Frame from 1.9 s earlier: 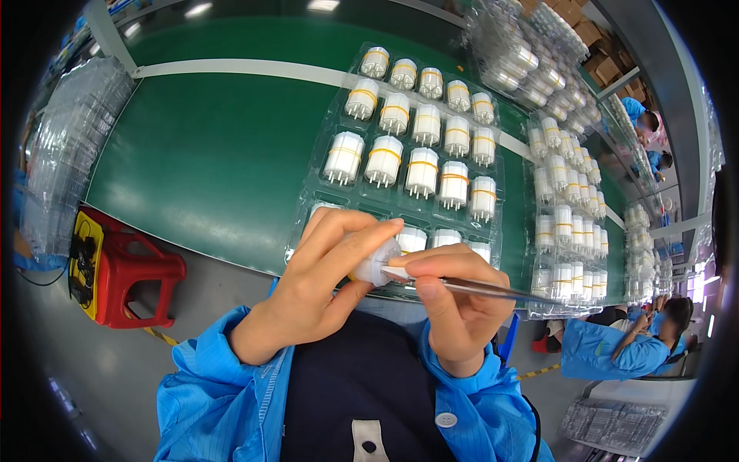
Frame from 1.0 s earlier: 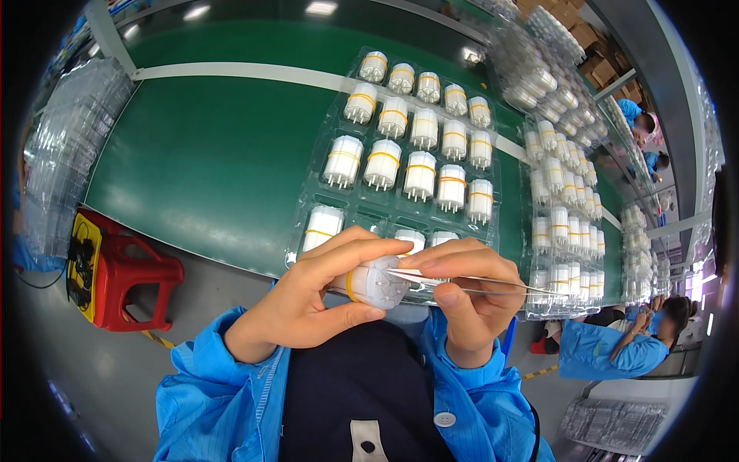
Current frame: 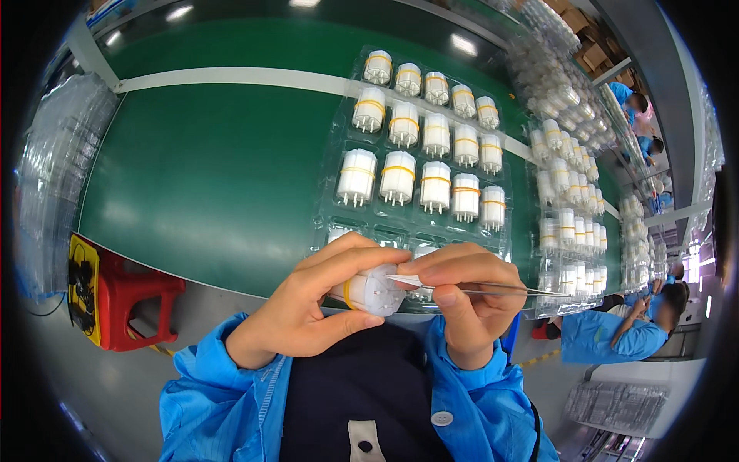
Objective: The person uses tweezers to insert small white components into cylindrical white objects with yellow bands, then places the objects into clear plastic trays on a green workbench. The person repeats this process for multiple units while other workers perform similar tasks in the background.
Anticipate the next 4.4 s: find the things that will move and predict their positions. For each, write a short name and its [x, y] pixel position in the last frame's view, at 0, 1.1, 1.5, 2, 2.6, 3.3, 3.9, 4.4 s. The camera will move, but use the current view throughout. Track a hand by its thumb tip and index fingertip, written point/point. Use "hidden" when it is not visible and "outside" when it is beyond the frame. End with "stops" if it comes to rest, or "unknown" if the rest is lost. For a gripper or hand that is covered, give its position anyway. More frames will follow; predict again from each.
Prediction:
metal tweezers with white tips: [476, 288] [515, 281] [512, 270] [511, 271] [505, 282] [503, 285] [502, 281] [514, 276]
white cylinder with yellow band: [372, 290] [411, 266] [409, 260] [410, 262] [405, 269] [404, 278] [401, 283] [401, 272]
left hand: [377, 326]/[401, 258] [405, 281]/[416, 230] [404, 274]/[414, 225] [409, 287]/[418, 228] [405, 292]/[415, 235] [407, 305]/[416, 241] [405, 309]/[417, 250] [403, 289]/[411, 236]
right hand: [426, 289]/[425, 272] [476, 280]/[472, 262] [477, 271]/[469, 256] [479, 272]/[471, 257] [464, 280]/[459, 267] [458, 290]/[460, 270] [454, 282]/[455, 266] [473, 287]/[476, 260]

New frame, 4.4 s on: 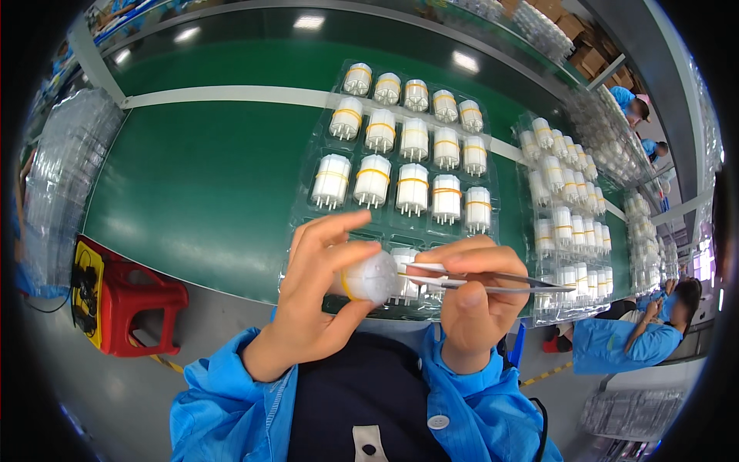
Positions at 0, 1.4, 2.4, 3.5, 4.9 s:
metal tweezers with white tips: [480, 280] [461, 285] [456, 285] stops
left hand: [373, 295]/[373, 239] [370, 300]/[378, 242] [374, 310]/[379, 250] [371, 290]/[374, 236] [370, 305]/[379, 247]
right hand: [434, 292]/[435, 262] [404, 289]/[402, 268] [402, 283]/[398, 266] [406, 284]/[401, 268] [406, 289]/[404, 270]

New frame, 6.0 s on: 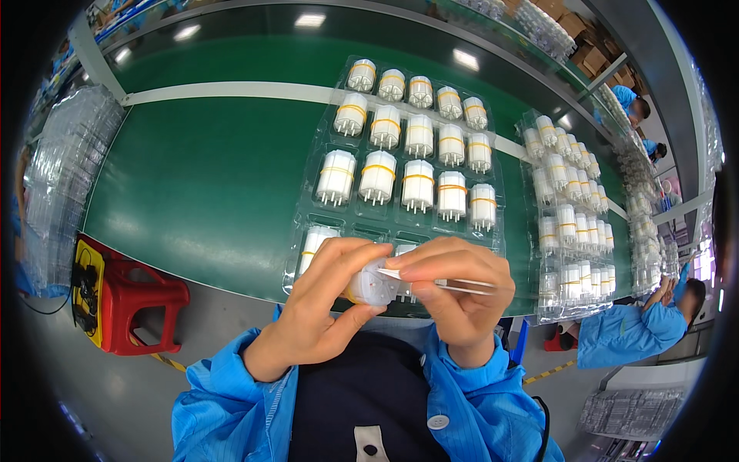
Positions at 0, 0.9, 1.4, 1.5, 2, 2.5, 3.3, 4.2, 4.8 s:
metal tweezers with white tips: [457, 284] [466, 273] [464, 279] [465, 279] [470, 274] [467, 284] [461, 289] [501, 263] [511, 264]
white cylinder with yellow band: [371, 283] [367, 270] [365, 274] [366, 274] [366, 280] [366, 281] [366, 280] [383, 261] [378, 245]
white cylinder with yellow band: [406, 261] [406, 261] [406, 261] [406, 261] [406, 261] [406, 261] [406, 261] [406, 261] [428, 290]
left hand: [377, 309]/[388, 250] [370, 285]/[372, 237] [369, 287]/[372, 243] [368, 287]/[372, 243] [374, 303]/[376, 247] [379, 310]/[376, 250] [368, 298]/[377, 250] [396, 273]/[377, 231] [419, 321]/[417, 283]
right hand: [407, 284]/[407, 270] [426, 275]/[417, 253] [424, 276]/[412, 264] [417, 276]/[411, 265] [420, 281]/[417, 259] [411, 286]/[414, 266] [401, 274]/[397, 261] [476, 253]/[477, 232] [493, 257]/[492, 235]

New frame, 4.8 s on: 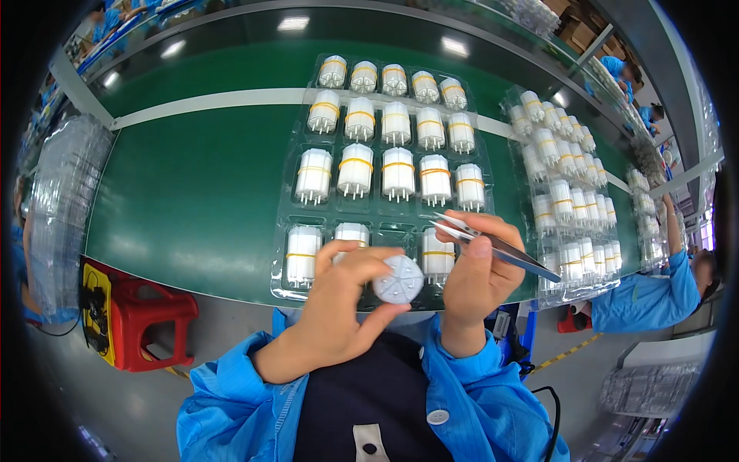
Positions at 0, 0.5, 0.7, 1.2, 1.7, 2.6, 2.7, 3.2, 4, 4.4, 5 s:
metal tweezers with white tips: [494, 246] [459, 295] [454, 290] [453, 280] [450, 279] [452, 283] [453, 280] [455, 277] [452, 276] stops
white cylinder with yellow band: [396, 280] [367, 266] [365, 265] [359, 263] [360, 267] [358, 281] [358, 282] [357, 281] [353, 270] stops
left hand: [405, 313]/[395, 273] [366, 279]/[367, 226] [365, 278]/[365, 226] [357, 280]/[359, 227] [359, 286]/[371, 231] [364, 309]/[376, 244] [364, 311]/[377, 246] [358, 303]/[373, 243] [356, 284]/[354, 235] stops
right hand: [473, 239]/[471, 217] [402, 295]/[402, 270] [399, 291]/[397, 267] [403, 283]/[401, 262] [390, 282]/[389, 264] [402, 296]/[398, 274] [403, 292]/[400, 274] [394, 280]/[390, 266] [414, 277]/[401, 263] [413, 274]/[398, 258] [405, 273]/[394, 260]

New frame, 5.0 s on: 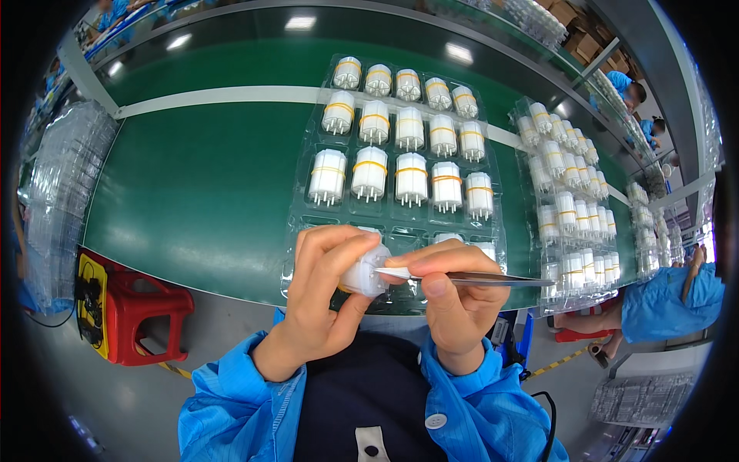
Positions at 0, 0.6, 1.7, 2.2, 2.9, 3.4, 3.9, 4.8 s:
left hand: [369, 283]/[371, 237] [367, 284]/[367, 232] [365, 289]/[381, 236] [375, 305]/[378, 243] [368, 298]/[369, 242] [363, 286]/[364, 230] [363, 285]/[373, 236] [369, 298]/[378, 241]
right hand: [424, 277]/[413, 265] [423, 275]/[412, 259] [409, 281]/[405, 264] [421, 277]/[418, 259] [406, 278]/[404, 259] [426, 284]/[417, 263] [417, 283]/[413, 269] [420, 286]/[422, 264]

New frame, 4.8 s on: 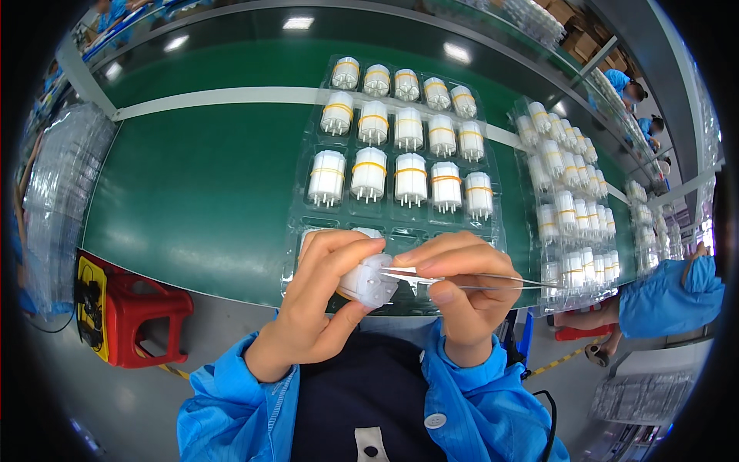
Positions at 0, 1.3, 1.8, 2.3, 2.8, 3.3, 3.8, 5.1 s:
metal tweezers with white tips: [466, 281] [484, 282] [467, 280] [463, 279] [462, 274] [462, 275] [458, 289] [477, 262]
white cylinder with yellow band: [367, 281] [362, 274] [362, 272] [361, 272] [361, 271] [362, 273] [361, 273] [351, 277]
left hand: [368, 299]/[377, 242] [364, 294]/[364, 236] [365, 285]/[365, 239] [360, 283]/[366, 239] [357, 287]/[368, 237] [359, 286]/[371, 239] [354, 287]/[371, 239] [363, 306]/[368, 242]
right hand: [420, 286]/[422, 264] [430, 291]/[431, 268] [424, 287]/[419, 267] [419, 280]/[412, 264] [426, 275]/[415, 262] [422, 277]/[413, 266] [396, 286]/[395, 271] [429, 270]/[427, 251]

